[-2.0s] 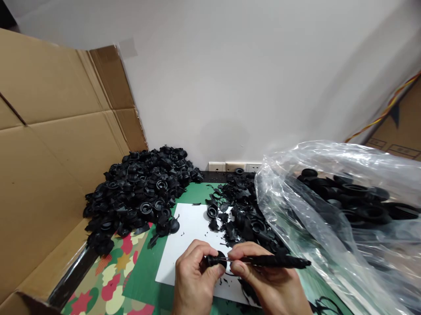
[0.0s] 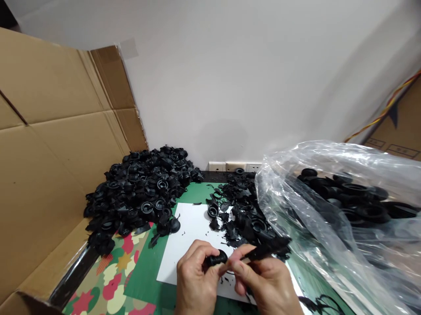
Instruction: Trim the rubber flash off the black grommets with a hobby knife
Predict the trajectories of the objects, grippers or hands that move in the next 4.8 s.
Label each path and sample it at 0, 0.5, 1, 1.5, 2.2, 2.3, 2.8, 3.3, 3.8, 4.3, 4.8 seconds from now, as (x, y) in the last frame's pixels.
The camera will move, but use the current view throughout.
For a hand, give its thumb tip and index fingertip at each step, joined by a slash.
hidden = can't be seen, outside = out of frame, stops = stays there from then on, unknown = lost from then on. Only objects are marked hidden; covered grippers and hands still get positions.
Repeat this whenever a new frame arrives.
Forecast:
black rubber grommet: (216, 258) (217, 258) (216, 258) (217, 258) (215, 258) (215, 258) (211, 253) (202, 243) (204, 241) (208, 244) (210, 245)
black-handled trimming tool: (259, 252) (271, 256) (265, 259) (267, 252) (267, 256) (268, 256) (276, 251) (261, 247) (253, 247) (250, 245) (248, 244)
left hand: (220, 262)/(222, 260) (221, 262)/(221, 258) (222, 263)/(222, 261) (220, 263)/(220, 259) (220, 263)/(219, 256) (219, 264)/(219, 256) (222, 262)/(212, 245) (199, 243)/(201, 229) (200, 238)/(207, 233) (205, 243)/(208, 231) (206, 245)/(209, 231)
right hand: (232, 261)/(231, 270) (238, 255)/(237, 256) (232, 257)/(231, 259) (241, 253)/(240, 261) (234, 257)/(234, 257) (236, 256)/(236, 256) (247, 249)/(244, 249) (239, 248)/(235, 252) (230, 251)/(228, 255) (224, 251)/(225, 257) (223, 249)/(224, 257)

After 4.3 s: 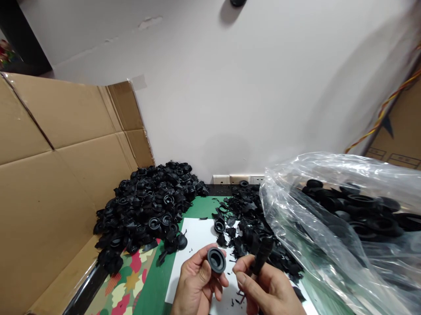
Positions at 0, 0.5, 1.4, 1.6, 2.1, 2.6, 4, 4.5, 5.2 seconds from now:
black rubber grommet: (216, 260) (218, 261) (218, 259) (217, 260) (223, 268) (225, 271) (220, 272) (221, 272) (224, 277)
black-handled trimming tool: (259, 261) (256, 259) (255, 261) (254, 261) (251, 272) (254, 268) (267, 266) (277, 269) (268, 260)
left hand: (214, 258)/(217, 246) (215, 261)/(217, 246) (214, 255)/(222, 257) (214, 256)/(222, 257) (224, 265)/(224, 264) (234, 280)/(228, 257) (219, 268)/(225, 268) (221, 270)/(229, 270) (222, 272)/(230, 274)
right hand: (233, 266)/(235, 273) (231, 264)/(233, 274) (230, 265)/(232, 271) (231, 266)/(232, 269) (228, 272)/(229, 276) (233, 269)/(236, 279) (243, 261)/(236, 261) (247, 266)/(241, 265) (240, 263)/(240, 279)

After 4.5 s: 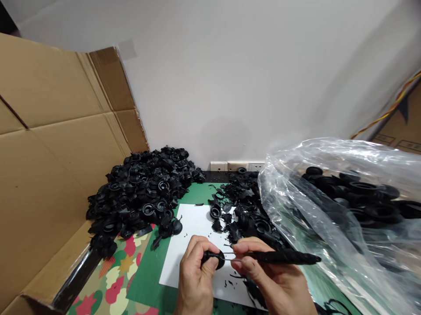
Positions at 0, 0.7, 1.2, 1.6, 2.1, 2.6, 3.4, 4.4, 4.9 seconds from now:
black rubber grommet: (214, 258) (217, 263) (212, 258) (214, 259) (217, 262) (216, 263) (216, 259) (213, 252) (203, 245)
black-handled trimming tool: (274, 257) (264, 248) (278, 249) (271, 250) (261, 254) (259, 258) (275, 249) (267, 248) (262, 250)
left hand: (214, 256)/(222, 256) (215, 259)/(223, 260) (216, 254)/(220, 254) (217, 257)/(221, 252) (223, 262)/(227, 257) (228, 263)/(229, 259) (221, 264)/(224, 252) (218, 254)/(214, 241) (199, 242)/(204, 229)
right hand: (242, 255)/(236, 252) (235, 251)/(234, 266) (249, 247)/(244, 252) (243, 249)/(239, 248) (231, 254)/(229, 253) (232, 257)/(228, 257) (250, 244)/(243, 246) (248, 246)/(242, 261) unknown

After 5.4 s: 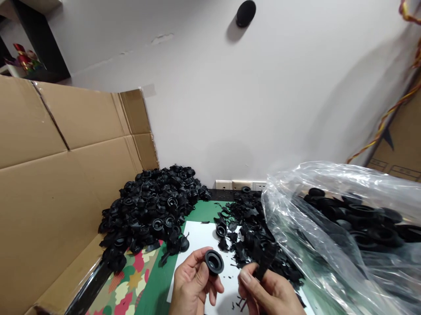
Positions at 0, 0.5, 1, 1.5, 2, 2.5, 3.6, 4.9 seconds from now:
black-handled trimming tool: (263, 267) (259, 275) (253, 274) (252, 271) (256, 270) (261, 273) (253, 274) (252, 276)
left hand: (210, 260)/(213, 251) (215, 271)/(214, 255) (211, 269)/(211, 254) (207, 264)/(210, 254) (208, 261)/(210, 255) (210, 264)/(210, 256) (206, 263)/(209, 257) (207, 263)/(207, 256)
right hand: (239, 267)/(241, 285) (238, 272)/(239, 292) (231, 270)/(233, 290) (230, 270)/(233, 290) (236, 269)/(235, 290) (241, 268)/(235, 285) (236, 272)/(236, 287) (235, 282)/(233, 283)

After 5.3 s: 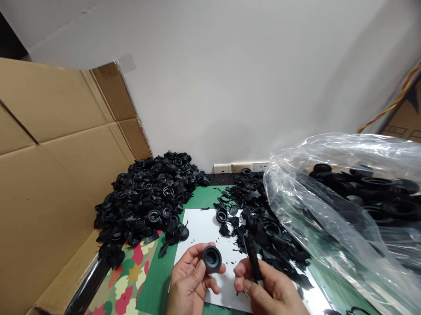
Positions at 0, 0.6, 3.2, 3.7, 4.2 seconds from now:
black-handled trimming tool: (254, 263) (252, 264) (226, 281) (229, 295) (232, 308)
left hand: (207, 256)/(208, 246) (209, 260)/(208, 249) (206, 262)/(203, 253) (206, 263)/(202, 254) (213, 265)/(207, 255)
right hand: (237, 272)/(235, 273) (235, 270)/(233, 281) (233, 280)/(215, 262) unknown

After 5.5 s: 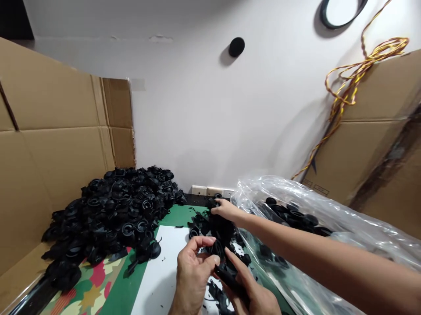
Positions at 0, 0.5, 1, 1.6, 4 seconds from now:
black rubber grommet: (216, 251) (213, 250) (212, 250) (214, 247) (200, 258)
left hand: (218, 255)/(214, 243) (215, 253)/(212, 242) (214, 253)/(210, 242) (213, 250)/(209, 240) (195, 262)/(196, 251)

